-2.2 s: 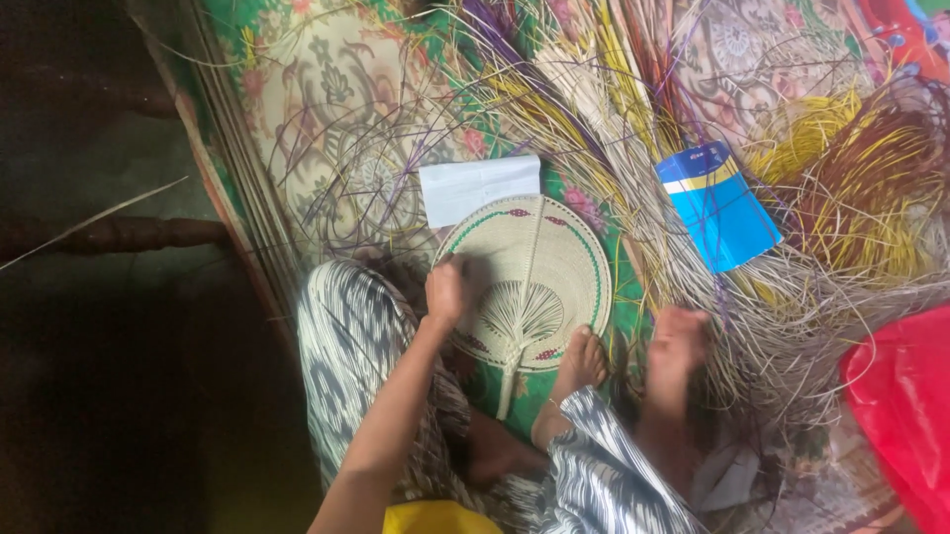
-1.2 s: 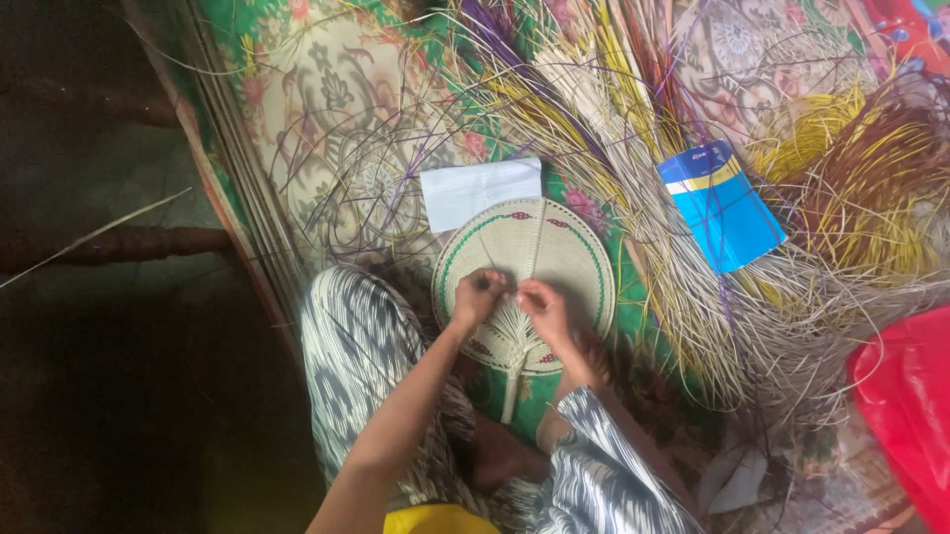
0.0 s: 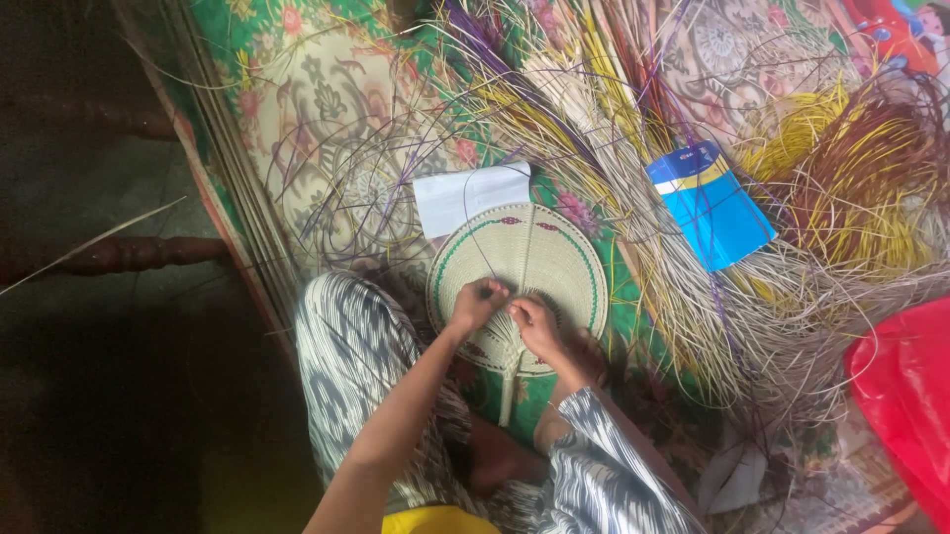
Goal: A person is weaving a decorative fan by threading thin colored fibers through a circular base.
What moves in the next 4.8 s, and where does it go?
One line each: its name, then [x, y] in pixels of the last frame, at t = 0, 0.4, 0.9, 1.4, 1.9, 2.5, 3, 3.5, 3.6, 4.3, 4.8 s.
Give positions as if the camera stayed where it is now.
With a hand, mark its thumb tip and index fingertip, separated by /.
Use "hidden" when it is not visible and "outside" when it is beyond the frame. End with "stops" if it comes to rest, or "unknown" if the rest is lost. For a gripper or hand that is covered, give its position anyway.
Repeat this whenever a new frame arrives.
thin purple fiber strand: [475, 245] [474, 243] [473, 244] [474, 243] [474, 244] [460, 241] [459, 241] [443, 243] [443, 244] [443, 250] [442, 257]
left hand: [509, 291]/[504, 294] [509, 292]/[504, 295] [507, 290]/[503, 294] [505, 290]/[501, 293] [505, 289]/[501, 293] [503, 288]/[499, 292] [505, 292]/[501, 294] [491, 280]/[492, 282] [494, 280]/[493, 283] [500, 282]/[497, 286] [493, 287]/[494, 289]
right hand: [510, 308]/[508, 307] [511, 307]/[508, 306] [513, 307]/[507, 306] [510, 309]/[509, 300] [508, 308]/[509, 302] [516, 304]/[515, 299] [514, 304]/[513, 301] [511, 308]/[510, 303] [511, 308]/[511, 302] [505, 344]/[495, 319] [515, 351]/[510, 322]

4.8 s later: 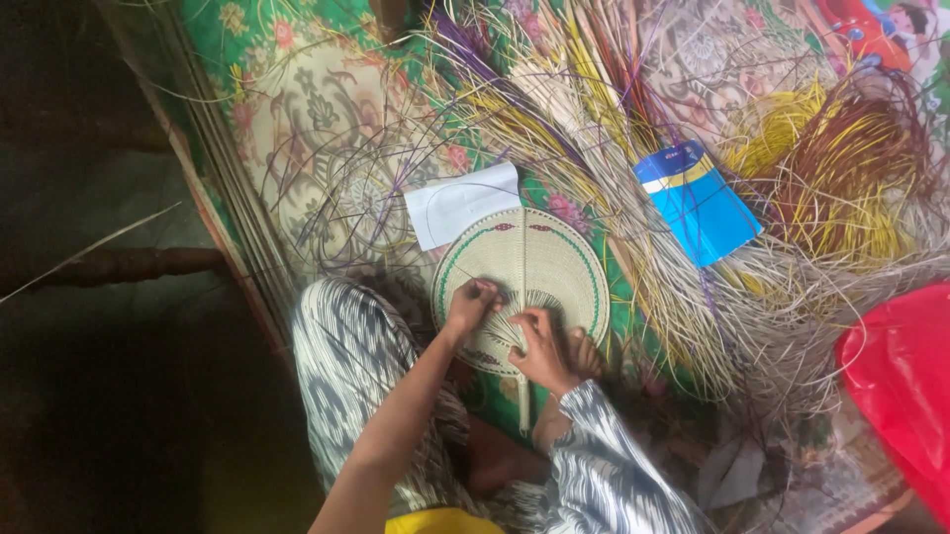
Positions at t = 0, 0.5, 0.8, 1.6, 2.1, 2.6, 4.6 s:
round woven hand fan: [521, 292] [508, 287] [504, 287] [504, 279] [513, 287] [515, 289] [558, 308]
thin purple fiber strand: [442, 258] [426, 259] [424, 258] [425, 245] [433, 243] [412, 219] [443, 228]
left hand: [493, 286]/[494, 288] [478, 276]/[478, 277] [478, 278]/[477, 279] [483, 276]/[482, 278] [501, 288]/[500, 289] [450, 248]/[446, 248] [491, 257]/[489, 265]
right hand: [516, 349]/[511, 320] [498, 335]/[496, 318] [529, 314]/[538, 295] [585, 341]/[602, 334] [591, 286]/[588, 267] [593, 288]/[602, 279] unknown

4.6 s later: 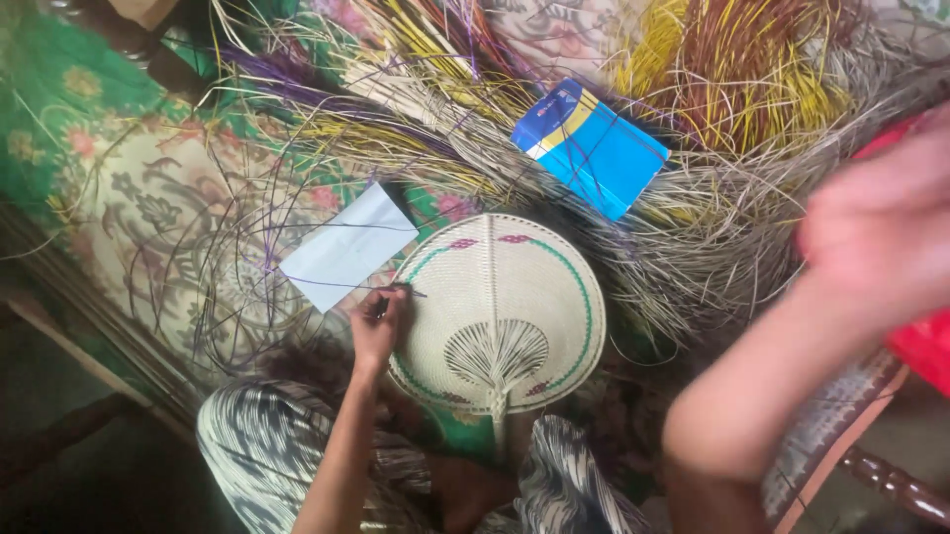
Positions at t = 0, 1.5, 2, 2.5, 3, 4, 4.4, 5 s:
round woven hand fan: [496, 314] [436, 321] [442, 297] [436, 303] stops
thin purple fiber strand: [338, 285] [278, 299] [290, 292] [299, 290] [290, 303] [319, 252] [316, 259] [326, 272]
blue booklet with yellow stripe: [591, 150] [534, 252] [284, 299] stops
pointed flat wooden stick: hidden [673, 216] [550, 205] [516, 215] [407, 268] [503, 246] [497, 242] [445, 284]
left hand: [402, 294]/[404, 302] [331, 306]/[328, 313] [351, 296]/[350, 303] [351, 298]/[350, 302] [361, 300]/[361, 304] [355, 301]/[362, 304] [348, 297]/[354, 305] [368, 291]/[366, 289]

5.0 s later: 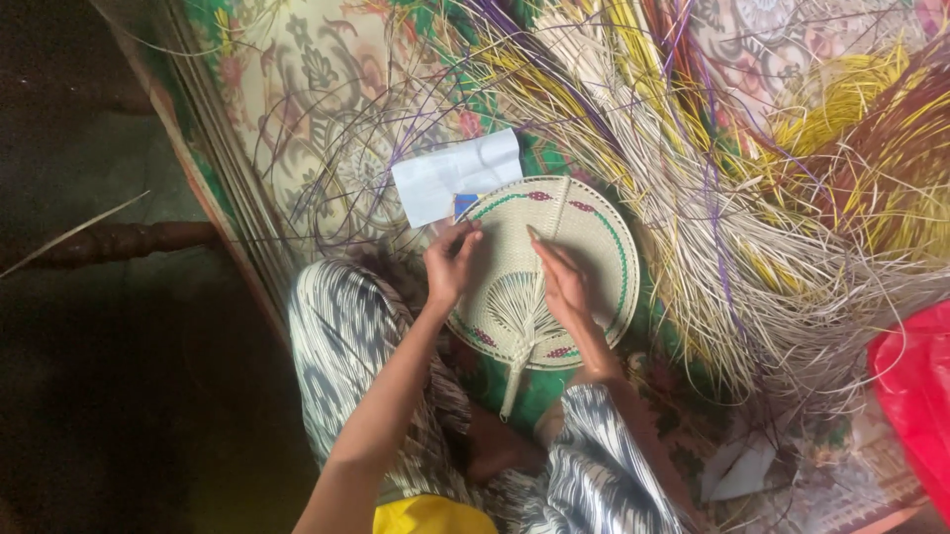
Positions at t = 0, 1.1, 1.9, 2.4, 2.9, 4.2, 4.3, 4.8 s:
thin purple fiber strand: [453, 200] [430, 198] [441, 191] [418, 191] [429, 192] [422, 199] [419, 197] [389, 195]
pointed flat wooden stick: [546, 258] [525, 275] [535, 273] [521, 259] [527, 257] [523, 266] stops
left hand: [483, 234]/[480, 231] [485, 230]/[483, 238] [489, 222]/[486, 225] [461, 209]/[458, 214] [485, 218]/[479, 222] [463, 227]/[460, 230] [462, 226]/[460, 229] [428, 205]/[426, 212]
right hand: [543, 262]/[533, 242] [526, 280]/[523, 263] [543, 292]/[531, 270] [522, 280]/[518, 259] [530, 279]/[525, 261] stops

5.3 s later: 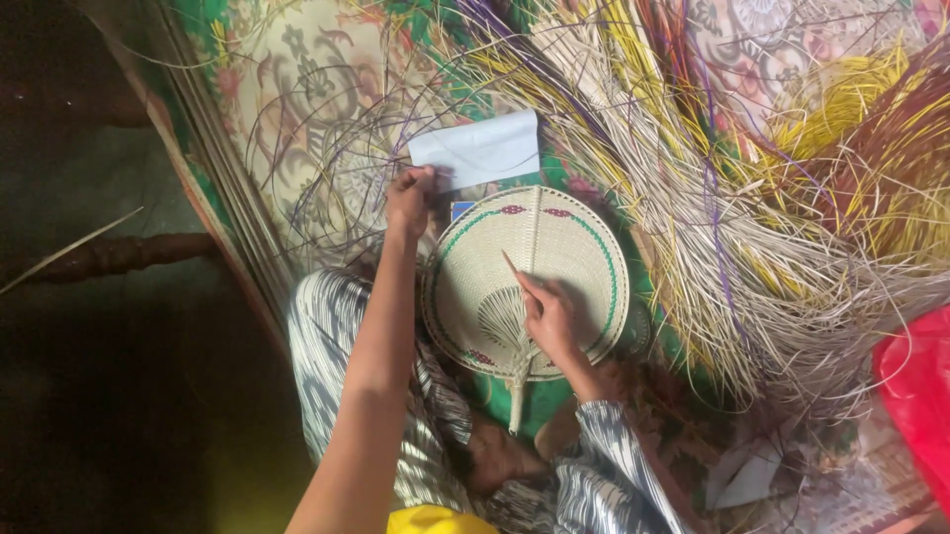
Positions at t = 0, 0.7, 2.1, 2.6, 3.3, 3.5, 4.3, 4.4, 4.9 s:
thin purple fiber strand: [378, 163] [408, 235] [409, 236] [414, 237] stops
pointed flat wooden stick: [517, 271] [506, 258] [504, 263] [502, 260] [517, 290] [517, 290] [510, 254] [504, 253] [496, 253]
left hand: [432, 169]/[428, 175] [469, 249]/[466, 253] [458, 249]/[456, 256] [463, 250]/[461, 256] [470, 246]/[469, 249] stops
right hand: [524, 293]/[517, 272] [515, 283]/[505, 263] [508, 291]/[504, 273] [507, 290]/[499, 272] [526, 316]/[515, 303] [526, 317]/[515, 303] [514, 281]/[507, 264] [510, 280]/[504, 263] [503, 283]/[496, 266]

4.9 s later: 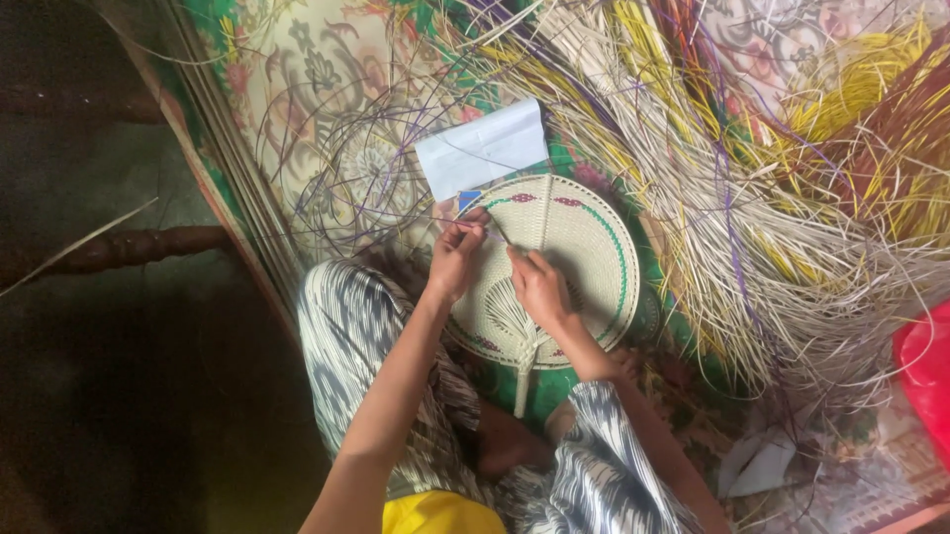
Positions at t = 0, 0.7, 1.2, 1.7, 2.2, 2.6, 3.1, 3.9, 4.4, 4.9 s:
thin purple fiber strand: [426, 218] [420, 222] [412, 218] [419, 221] [419, 221] [420, 219] [411, 202] [424, 208] [426, 210] [427, 194]
pointed flat wooden stick: [505, 237] [501, 255] [488, 254] [499, 255] [523, 283] [529, 248] [500, 253] [515, 262] stops
left hand: [480, 227]/[478, 231] [467, 226]/[464, 231] [454, 223]/[453, 228] [467, 225]/[465, 230] [469, 227]/[466, 231] [465, 227]/[462, 232] [459, 220]/[453, 222] [477, 232]/[469, 230] [478, 229]/[474, 229] [484, 221]/[479, 221]
right hand: [511, 267]/[505, 250] [510, 282]/[500, 267] [497, 284]/[487, 268] [505, 280]/[495, 263] [530, 313]/[519, 297] [528, 268]/[523, 247] [508, 276]/[504, 260] [523, 287]/[514, 269] [521, 291]/[514, 272] [520, 295]/[513, 269]

